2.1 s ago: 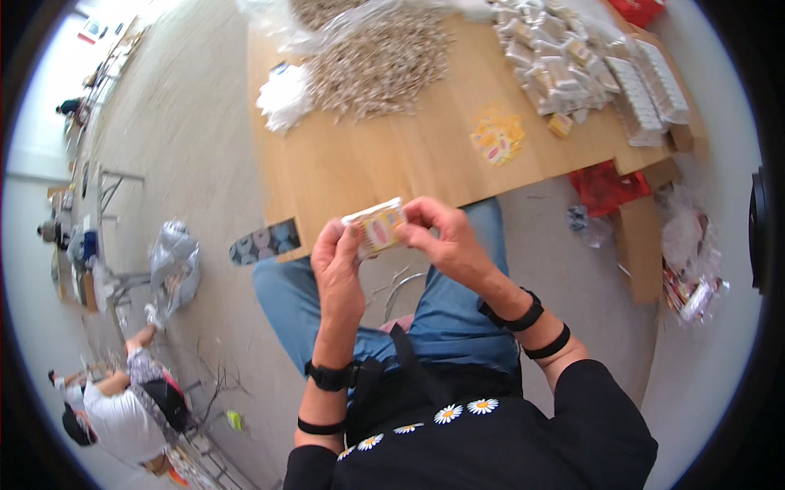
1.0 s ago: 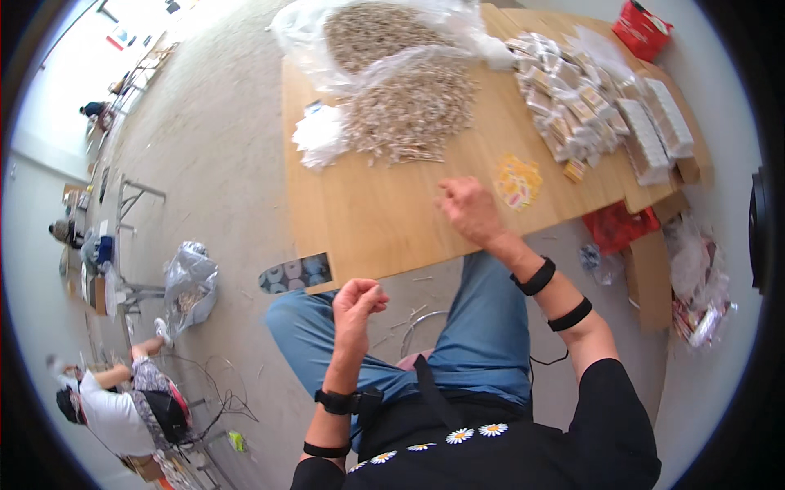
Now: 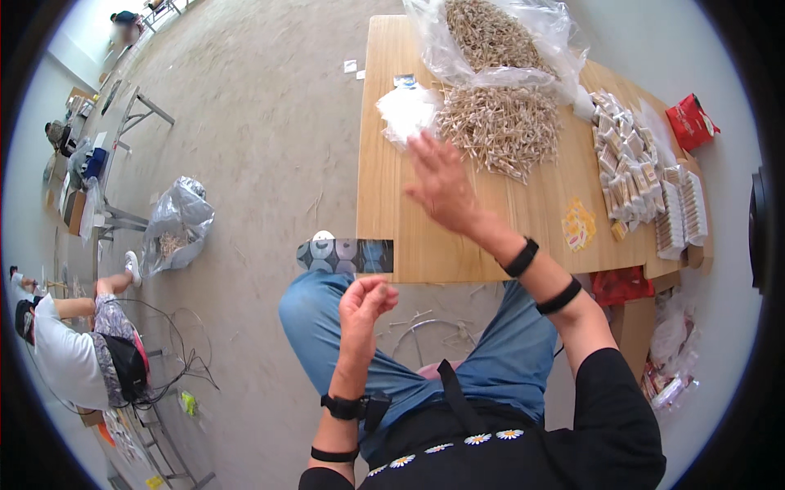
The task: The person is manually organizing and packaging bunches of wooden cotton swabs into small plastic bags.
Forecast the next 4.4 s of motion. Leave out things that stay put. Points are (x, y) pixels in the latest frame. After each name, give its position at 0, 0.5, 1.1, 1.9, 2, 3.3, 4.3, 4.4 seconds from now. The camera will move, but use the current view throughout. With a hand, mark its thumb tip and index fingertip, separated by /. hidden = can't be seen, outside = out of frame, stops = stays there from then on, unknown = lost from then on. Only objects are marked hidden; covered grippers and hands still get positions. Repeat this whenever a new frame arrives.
small clear plastic bag: (417, 132) (361, 265) (378, 258) (316, 286) (311, 288) (283, 250) stops
left hand: (383, 287)/(384, 283) (373, 283)/(366, 274) (397, 277)/(390, 275) (316, 290)/(306, 284) (311, 290)/(301, 284) (290, 242)/(287, 246) stops
right hand: (404, 192)/(413, 148) (408, 330)/(394, 297) (405, 268)/(414, 271) (430, 140)/(432, 146) (429, 152)/(430, 157) (421, 228)/(424, 227) stops

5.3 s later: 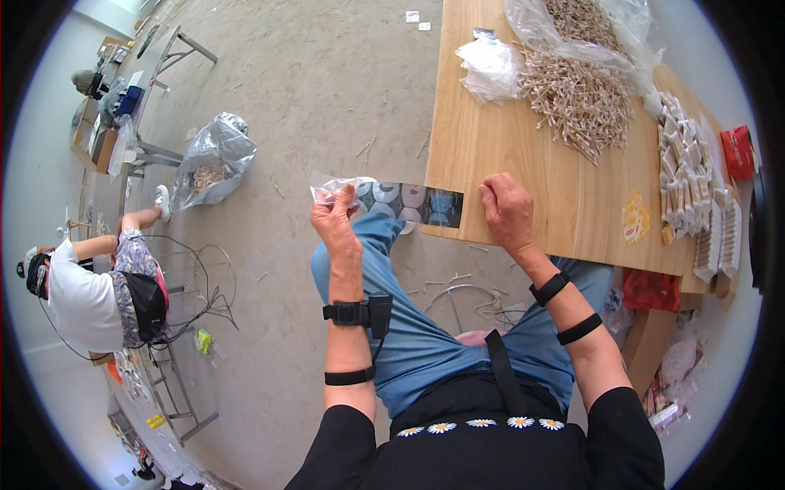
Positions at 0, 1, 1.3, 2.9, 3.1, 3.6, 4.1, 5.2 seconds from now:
small clear plastic bag: (335, 190) (328, 189) (328, 191) (338, 189) (340, 185) (349, 198) (365, 201) (386, 201)
left hand: (347, 184)/(339, 189) (340, 182)/(333, 185) (337, 184)/(331, 188) (357, 189)/(346, 191) (361, 191)/(349, 194) (363, 196)/(354, 199) (383, 199)/(366, 192) (440, 249)/(431, 245)

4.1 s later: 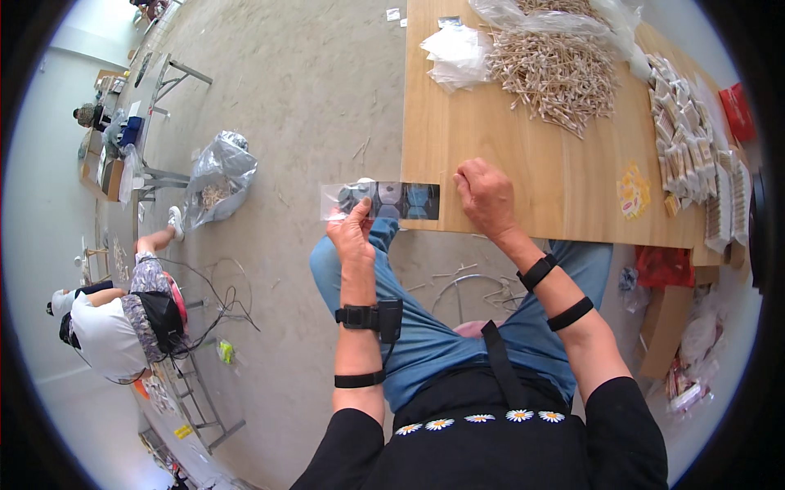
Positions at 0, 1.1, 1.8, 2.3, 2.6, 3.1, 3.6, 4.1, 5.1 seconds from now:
small clear plastic bag: (347, 202) (367, 200) stops
left hand: (369, 198)/(352, 193) (425, 241)/(416, 239) (510, 210)/(502, 165) (511, 209)/(503, 166) (509, 208)/(498, 166) (505, 214)/(503, 177) unknown
right hand: (459, 177)/(466, 178) (512, 100)/(516, 87) (552, 170)/(558, 162) (533, 149)/(534, 144) (511, 177)/(516, 172) (530, 158)/(534, 153) (553, 174)/(554, 173) (511, 149)/(516, 143) (526, 166)/(525, 161)

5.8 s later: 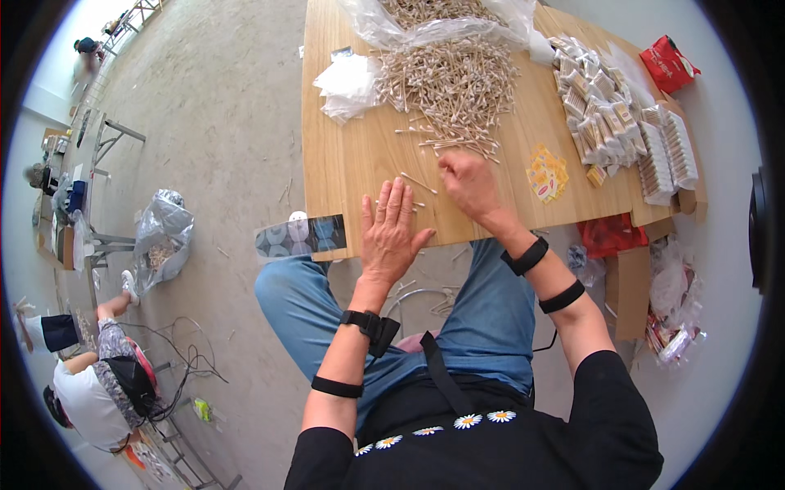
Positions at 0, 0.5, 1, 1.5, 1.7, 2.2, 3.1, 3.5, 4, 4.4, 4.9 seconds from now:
small bunch of wooden cotton swabs: hidden (410, 203) (412, 201) (412, 202) (413, 201) (412, 201) (412, 201) (411, 200) (391, 201) stops
right hand: (446, 170)/(445, 163) (416, 191)/(414, 188) (443, 146)/(441, 144) (434, 168)/(433, 165) (432, 177)/(433, 172) (446, 165)/(451, 158) (421, 176)/(423, 173) (416, 190)/(413, 187) (418, 256)/(409, 197) unknown

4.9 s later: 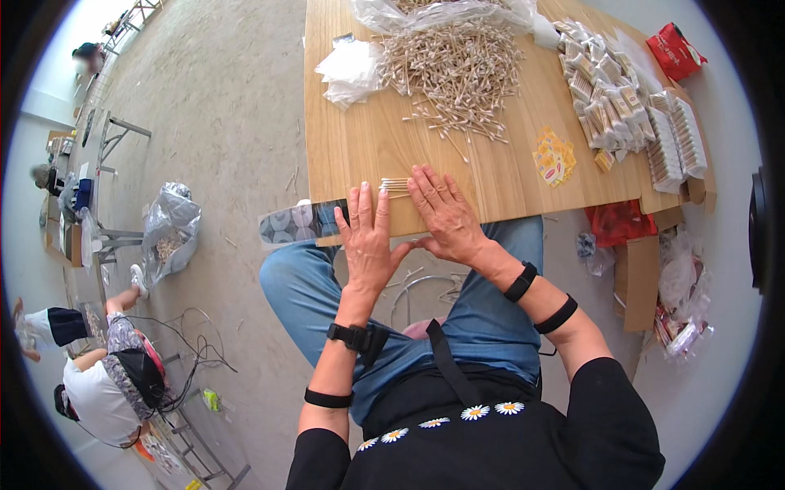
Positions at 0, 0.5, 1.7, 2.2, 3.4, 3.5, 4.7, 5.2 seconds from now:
small bunch of wooden cotton swabs: (395, 187) (396, 189) (402, 189) hidden (409, 180) (410, 179) (414, 180) (405, 180)
right hand: (420, 244)/(413, 182) (421, 242)/(413, 180) (439, 171)/(438, 169) (440, 150)/(441, 146) (448, 109)/(445, 107) (449, 110)/(446, 107) (435, 151)/(437, 150) (435, 145)/(437, 145)

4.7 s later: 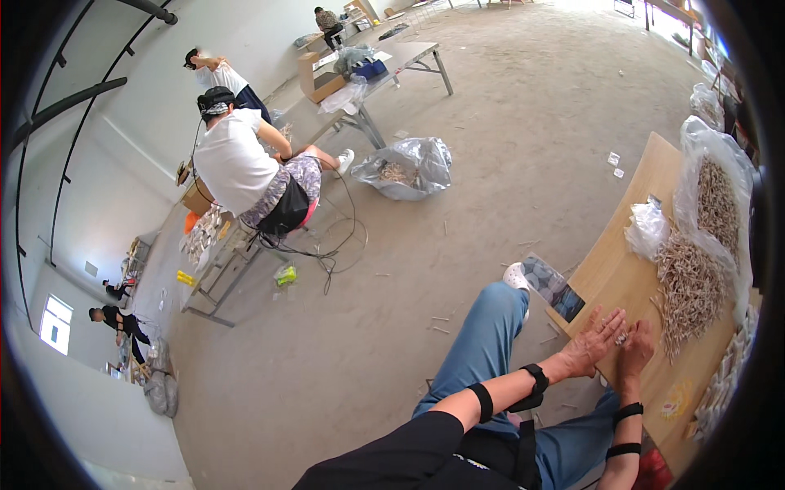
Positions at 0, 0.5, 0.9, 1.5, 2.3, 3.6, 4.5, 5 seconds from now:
small bunch of wooden cotton swabs: (616, 333) (614, 328) (614, 328) (614, 328) (614, 328) (607, 324) (600, 324) (600, 325)
left hand: (593, 370)/(623, 323) (577, 361)/(598, 308) (515, 339)/(498, 290) (516, 331)/(498, 288) (544, 357)/(556, 300) (567, 367)/(599, 319) (567, 369)/(600, 312) (572, 362)/(602, 310)
right hand: (635, 329)/(637, 329) (638, 325)/(639, 326) (640, 324)/(640, 326) (640, 323)/(640, 326) (604, 345)/(638, 329) (573, 365)/(620, 323) (579, 363)/(613, 325) (585, 360)/(612, 324)

